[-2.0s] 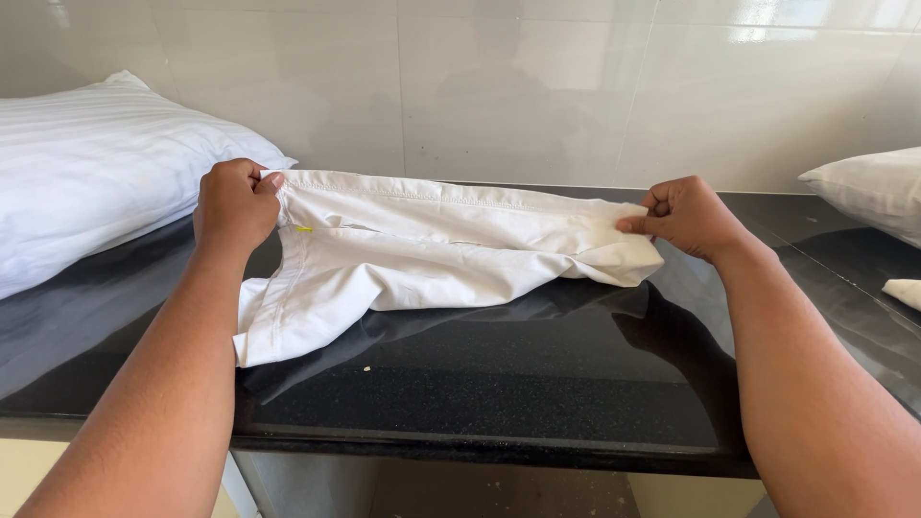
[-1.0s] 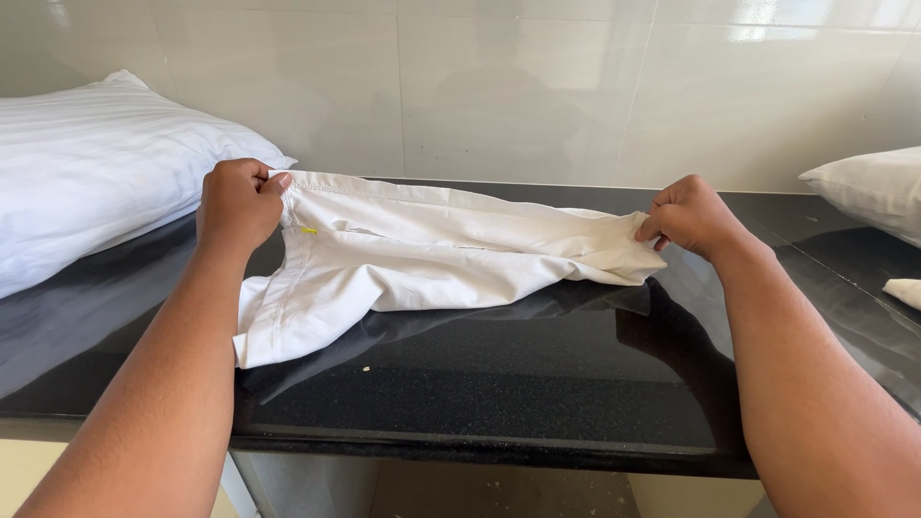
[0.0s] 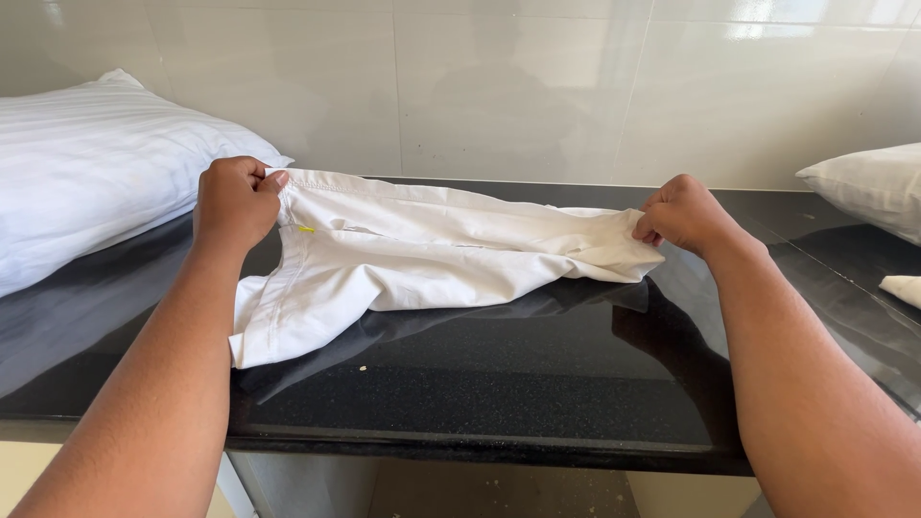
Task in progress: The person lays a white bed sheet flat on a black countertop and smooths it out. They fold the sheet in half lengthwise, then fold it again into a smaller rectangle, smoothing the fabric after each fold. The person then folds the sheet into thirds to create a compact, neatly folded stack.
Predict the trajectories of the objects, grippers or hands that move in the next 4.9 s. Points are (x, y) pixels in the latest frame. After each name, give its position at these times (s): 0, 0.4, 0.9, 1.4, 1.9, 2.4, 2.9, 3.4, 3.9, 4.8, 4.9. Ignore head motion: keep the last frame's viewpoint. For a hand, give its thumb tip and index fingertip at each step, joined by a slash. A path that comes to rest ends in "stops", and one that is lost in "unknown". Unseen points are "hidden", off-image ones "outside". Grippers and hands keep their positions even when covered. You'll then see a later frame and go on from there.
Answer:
white cloth sheet: (439, 256) (438, 258) (438, 255) (439, 255) (441, 251) (451, 255) (450, 252) (537, 203) (530, 204) (544, 180) (535, 192)
left hand: (283, 175)/(276, 188) (286, 176)/(278, 187) (285, 175)/(279, 185) (287, 178)/(281, 187) (284, 177)/(278, 188) (291, 186)/(283, 187) (267, 135)/(252, 146) outside/(239, 12) outside outside/(196, 14) outside/(227, 33)
right hand: (641, 232)/(642, 227) (641, 233)/(661, 233) (635, 223)/(642, 207) (638, 214)/(638, 204) (634, 193)/(646, 188) (641, 183)/(658, 181) (674, 198)/(686, 201) outside outside outside outside

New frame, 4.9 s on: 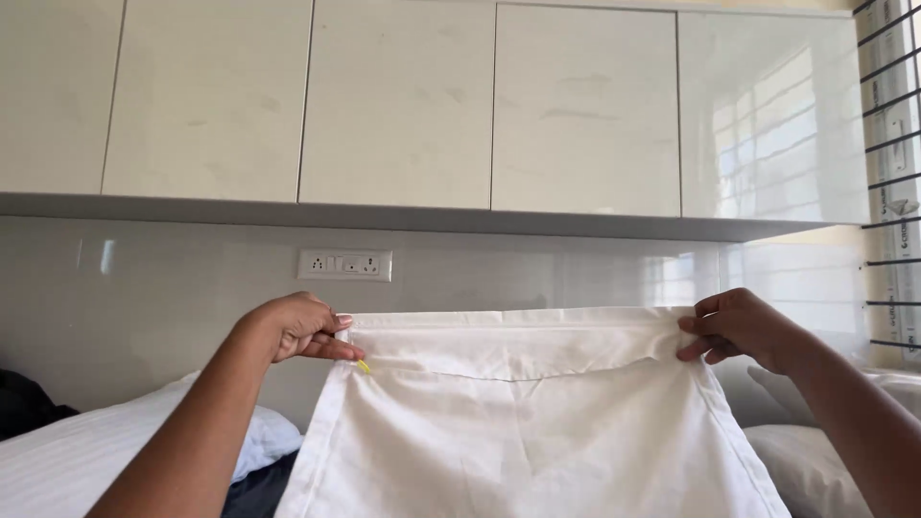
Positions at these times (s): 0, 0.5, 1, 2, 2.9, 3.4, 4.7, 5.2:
white cloth sheet: (521, 429) (501, 400) (504, 500) (491, 512) (495, 510) (497, 517) outside outside
left hand: (350, 318)/(350, 334) (360, 341)/(360, 348) outside outside/(482, 508) outside/(510, 517) outside/(458, 503) (382, 515)/(364, 489) (382, 515)/(363, 489)
right hand: (682, 324)/(684, 332) (656, 367)/(654, 373) outside outside/(530, 510) outside/(516, 512) outside/(542, 514) outside/(627, 516) outside/(627, 516)

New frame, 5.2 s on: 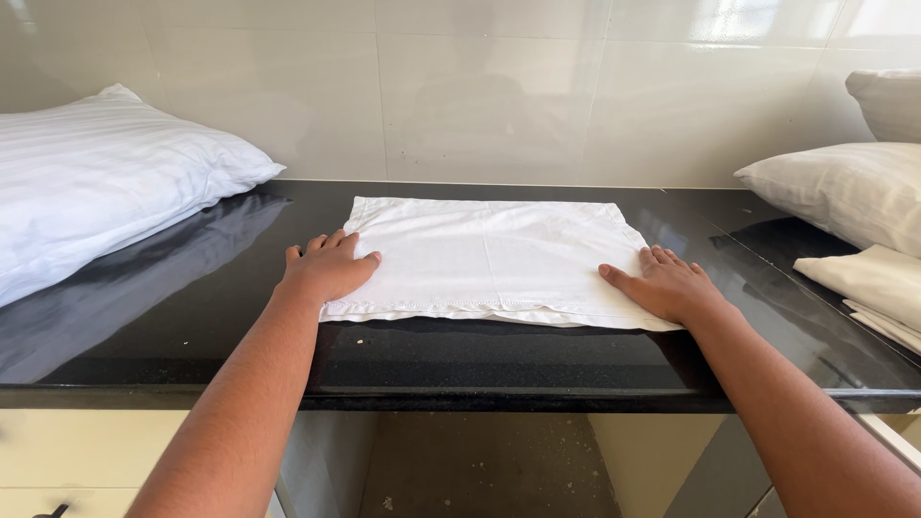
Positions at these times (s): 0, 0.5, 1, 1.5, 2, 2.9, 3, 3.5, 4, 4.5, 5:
left hand: (373, 257)/(352, 235) (373, 257)/(352, 235) (373, 262)/(358, 229) (473, 301)/(483, 270) (393, 268)/(387, 246) (388, 286)/(382, 260) (386, 284)/(381, 258) (436, 250)/(431, 244) (478, 247)/(471, 237) (487, 254)/(488, 239) (488, 239)/(480, 220)
right hand: (604, 271)/(645, 251) (603, 273)/(643, 253) (602, 273)/(650, 246) (561, 288)/(567, 255) (588, 278)/(604, 253) (594, 291)/(611, 261) (595, 290)/(612, 262) (546, 223)/(600, 266) (508, 241)/(524, 240) (505, 243)/(503, 247) (497, 238)/(502, 222)

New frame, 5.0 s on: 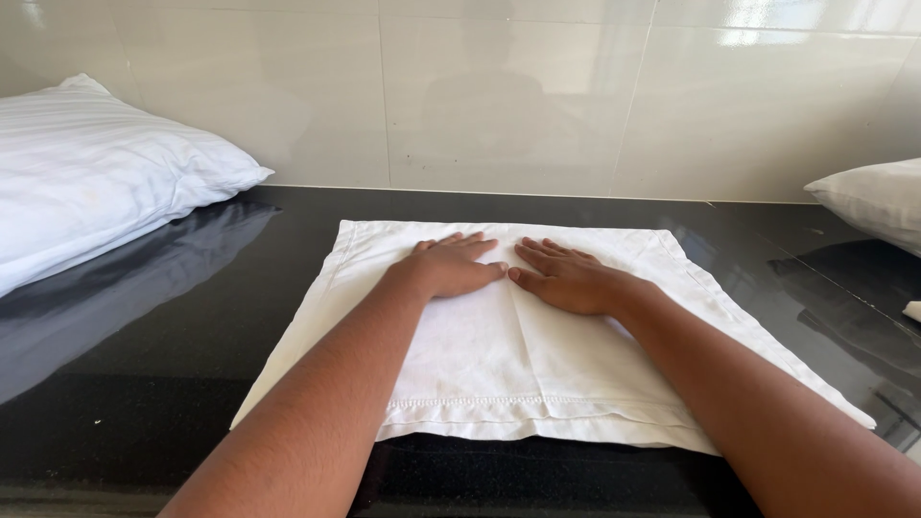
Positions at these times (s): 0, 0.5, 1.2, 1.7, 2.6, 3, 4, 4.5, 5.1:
white cloth sheet: (518, 318) (518, 318) (518, 318) (518, 318) (518, 336) (525, 373) (522, 379) (530, 369) (530, 369)
left hand: (504, 268)/(493, 241) (429, 249)/(400, 224) (457, 245)/(466, 234) (445, 254)/(430, 229) (409, 253)/(404, 232) (405, 278)/(401, 253) (411, 289)/(397, 260) (481, 261)/(438, 259) (547, 267)/(533, 269)
right hand: (516, 268)/(521, 245) (618, 248)/(627, 239) (587, 238)/(621, 216) (585, 254)/(613, 236) (603, 264)/(635, 238) (610, 288)/(639, 262) (600, 297)/(638, 265) (601, 290)/(650, 253) (550, 289)/(548, 281)

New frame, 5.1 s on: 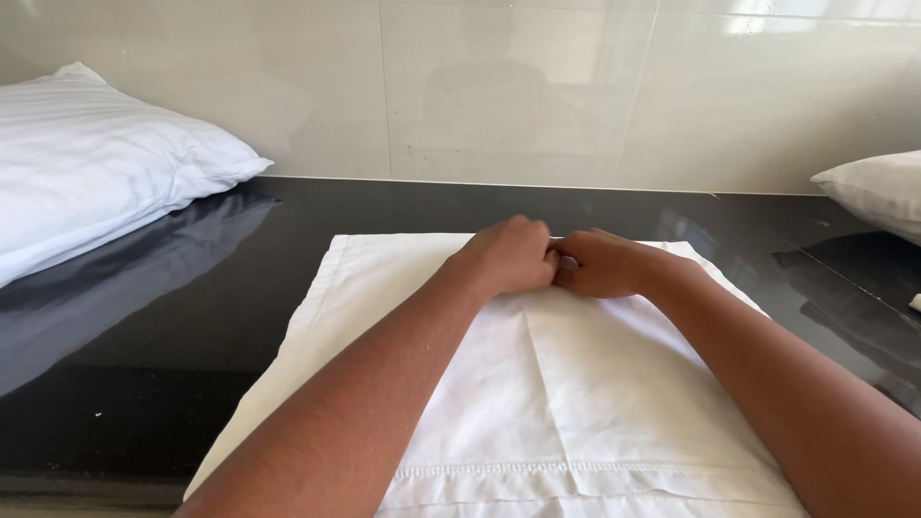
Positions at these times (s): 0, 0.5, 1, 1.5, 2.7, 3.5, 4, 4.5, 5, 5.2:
white cloth sheet: (540, 360) (540, 360) (540, 360) (540, 360) (525, 365) (522, 366) (532, 352) stops
left hand: (550, 256)/(535, 258) (453, 242)/(443, 224) (418, 233)/(388, 218) (466, 254)/(461, 229) (365, 245)/(347, 238) (360, 233)/(344, 238) (368, 223)/(354, 226) (367, 221)/(359, 224) (375, 219)/(359, 227) (376, 218)/(360, 228)
right hand: (553, 279)/(551, 271) (612, 250)/(643, 231) (611, 249)/(646, 219) (593, 261)/(607, 236) (669, 247)/(666, 246) (664, 245)/(672, 245) (674, 244)/(675, 243) stops

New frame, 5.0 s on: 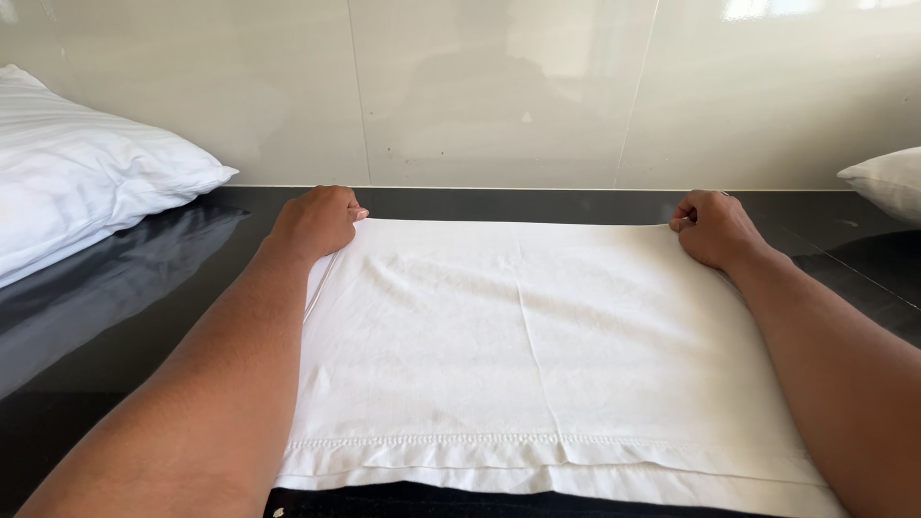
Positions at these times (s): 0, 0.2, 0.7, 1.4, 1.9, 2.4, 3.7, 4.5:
white cloth sheet: (528, 344) (529, 343) (525, 337) (514, 315) (519, 304) (539, 295) (528, 274) (523, 288)
left hand: (363, 214)/(347, 223) (364, 213)/(348, 224) (365, 201)/(348, 217) (363, 164)/(347, 165) (351, 232)/(335, 231) (371, 228)/(355, 215) (373, 226)/(356, 217) (359, 221)/(352, 212)
right hand: (680, 228)/(678, 225) (682, 227)/(680, 224) (681, 226)/(677, 221) (664, 217)/(663, 210) (670, 205)/(667, 201) (677, 198)/(672, 191) (742, 160)/(738, 162) (740, 231)/(736, 227)

